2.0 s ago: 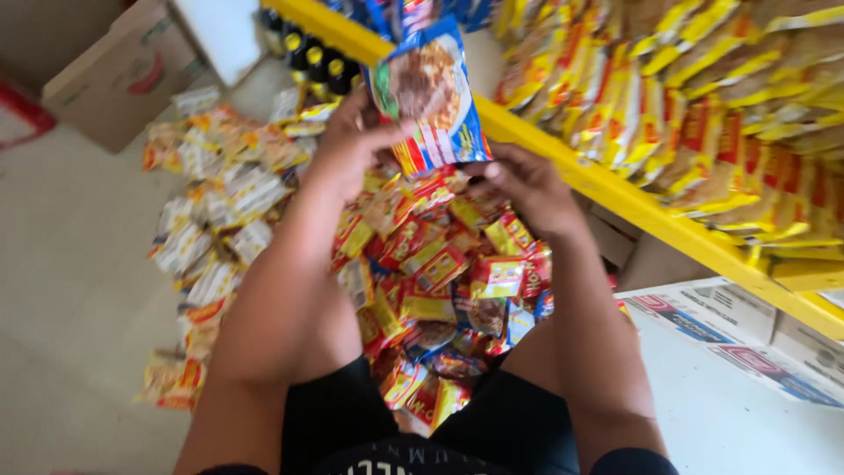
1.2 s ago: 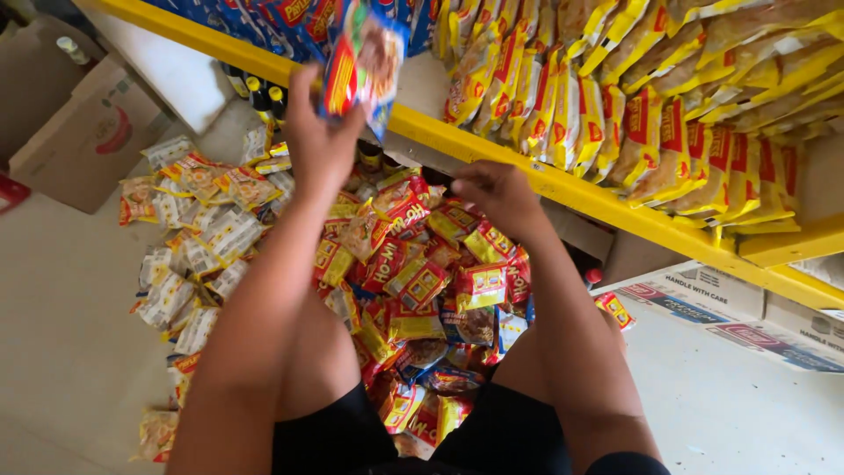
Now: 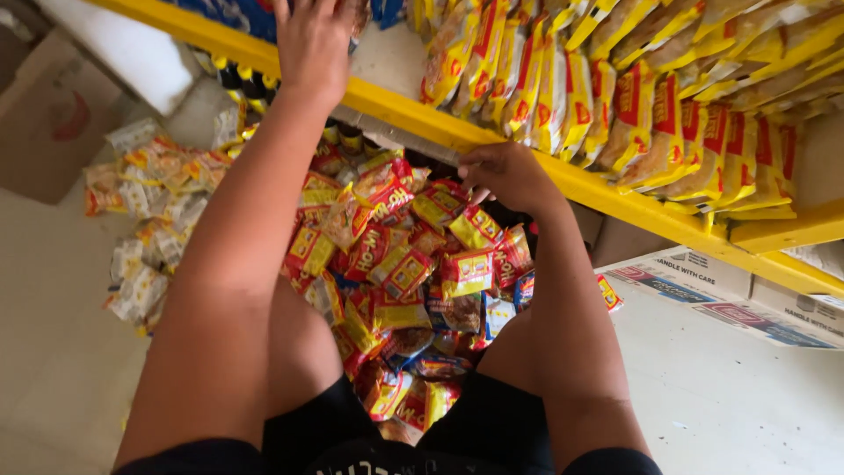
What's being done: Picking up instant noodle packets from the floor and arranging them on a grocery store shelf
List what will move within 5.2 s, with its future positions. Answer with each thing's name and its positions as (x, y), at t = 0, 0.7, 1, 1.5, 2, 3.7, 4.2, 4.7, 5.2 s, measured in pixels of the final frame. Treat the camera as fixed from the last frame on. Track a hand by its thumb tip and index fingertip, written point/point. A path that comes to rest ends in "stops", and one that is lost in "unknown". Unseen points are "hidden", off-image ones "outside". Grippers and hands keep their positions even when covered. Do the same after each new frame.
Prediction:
blue instant noodle packet: hidden (276, 359) (276, 359) (279, 354) (235, 293) hidden (368, 66) (362, 78) hidden
left hand: (343, 23)/outside (249, 402)/(217, 378) (218, 373)/(204, 365) (300, 354)/(272, 342) (216, 298)/(219, 280) unknown

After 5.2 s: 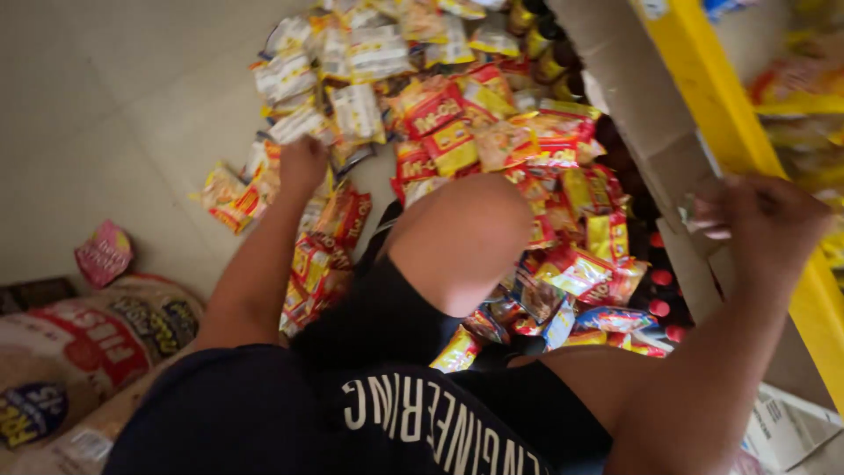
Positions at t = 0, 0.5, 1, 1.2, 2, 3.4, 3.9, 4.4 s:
blue instant noodle packet: (352, 157) (352, 157) (352, 157) (370, 150) (481, 56) hidden hidden hidden
left hand: (321, 147)/(314, 151) (350, 157)/(347, 147) (342, 146)/(336, 139) (368, 175)/(350, 147) (434, 77)/(457, 46) unknown
right hand: (737, 186)/(732, 186) (745, 176)/(735, 173) (740, 169)/(730, 176) (745, 169)/(736, 172) (630, 195)/(631, 177) (678, 206)/(680, 185) (699, 207)/(705, 182) (734, 202)/(717, 201)

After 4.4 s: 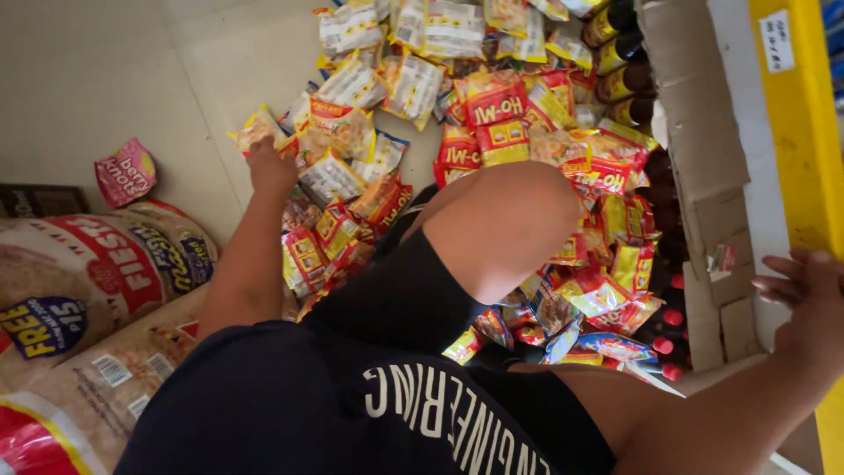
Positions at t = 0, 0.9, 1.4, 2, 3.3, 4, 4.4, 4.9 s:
yellow instant noodle packet: (336, 132) (428, 79) outside outside hidden hidden hidden outside
yellow instant noodle packet: (330, 178) (330, 178) (330, 178) (330, 178) (330, 178) (333, 170) (414, 76) (669, 139)
left hand: (288, 151)/(273, 134) (410, 92)/(419, 59) outside outside (323, 107)/(311, 111) (319, 174)/(325, 160) (394, 99)/(392, 98) (690, 152)/(689, 131)
right hand: (824, 262)/(803, 256) outside/(827, 258) outside/(830, 253) outside/(843, 261) (793, 244)/(758, 250) (803, 233)/(782, 226) (812, 245)/(797, 245) (810, 238)/(778, 223)

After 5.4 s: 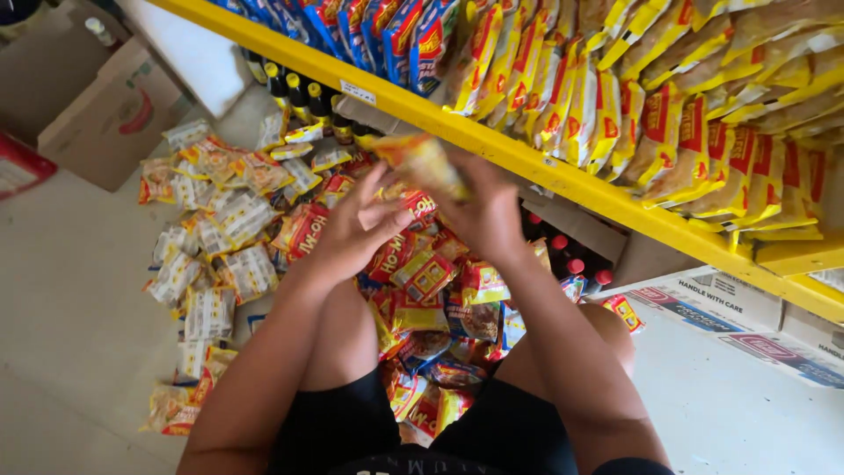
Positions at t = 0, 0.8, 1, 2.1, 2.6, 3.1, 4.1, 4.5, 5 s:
yellow instant noodle packet: (419, 165) (453, 36) (456, 25) hidden hidden hidden hidden (469, 55) (469, 55)
yellow instant noodle packet: (205, 363) (205, 363) (205, 363) (205, 363) (205, 363) (193, 392) (256, 267) (421, 194) (497, 58)
left hand: (410, 220)/(385, 164) (439, 83)/(431, 43) (437, 64)/(438, 38) (310, 128)/(276, 82) (187, 474)/outside (211, 403)/(178, 416) (247, 286)/(231, 255) (389, 188)/(349, 151) (485, 81)/(476, 47)
right hand: (425, 190)/(443, 158) (490, 178)/(496, 158) (492, 175)/(498, 157) (509, 188)/(516, 185) (531, 175)/(527, 178) (573, 166)/(572, 180) (471, 216)/(481, 210) (434, 226)/(441, 184) (517, 185)/(548, 128)

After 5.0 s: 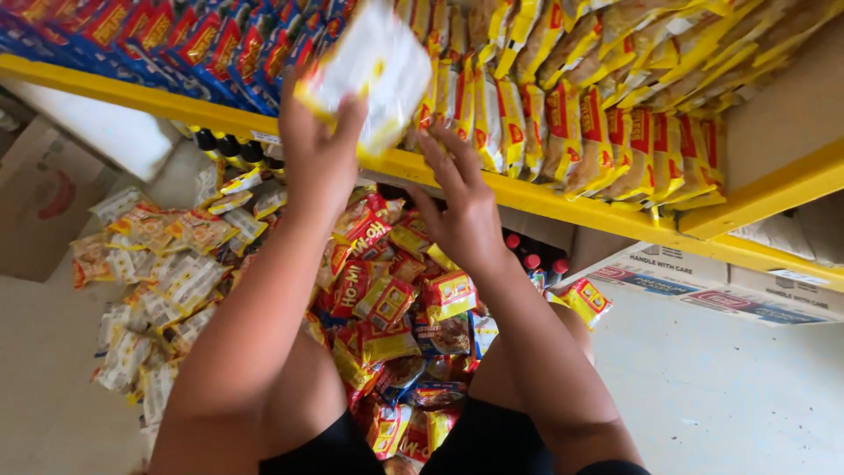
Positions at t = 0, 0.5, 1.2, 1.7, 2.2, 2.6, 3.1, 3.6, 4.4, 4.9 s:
yellow instant noodle packet: (369, 79) outside hidden hidden hidden hidden hidden hidden hidden hidden
yellow instant noodle packet: outside outside outside outside outside outside (97, 436) (314, 290) hidden hidden
left hand: (355, 102)/(338, 72) (480, 35)/outside (229, 168)/(188, 134) outside outside outside outside/(43, 467) (230, 340)/(231, 274) unknown
right hand: (412, 190)/(419, 134) (434, 206)/(427, 175) (442, 221)/(444, 189) unknown

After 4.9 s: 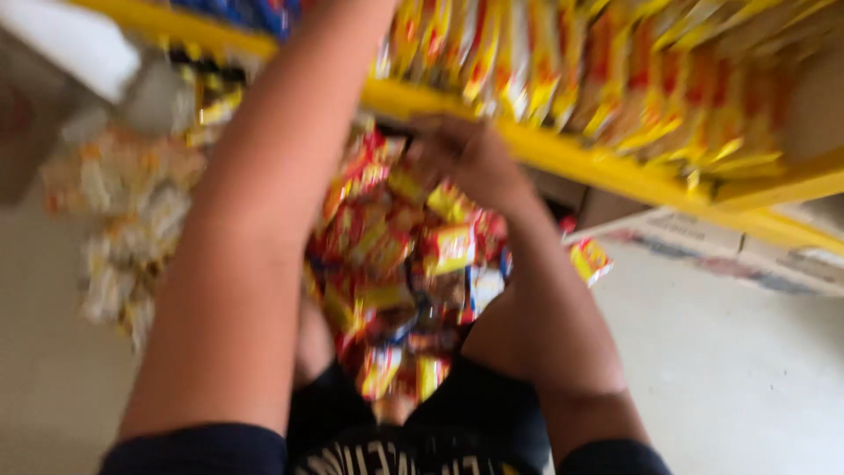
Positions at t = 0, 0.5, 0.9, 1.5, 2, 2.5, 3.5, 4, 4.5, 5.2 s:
yellow instant noodle packet: (151, 322) (151, 322) (151, 322) (153, 298) (100, 240) (337, 134) outside hidden hidden hidden
blue and white noodle packet: hidden hidden (145, 360) (129, 375) stops
right hand: (422, 154)/(418, 136) (419, 147)/(432, 142) (413, 149)/(428, 98) (413, 150)/(436, 96) (424, 153)/(431, 94) (405, 148)/(382, 142) (371, 187)/(362, 148) (381, 176)/(378, 142) (431, 184)/(432, 174) (409, 181)/(423, 131)

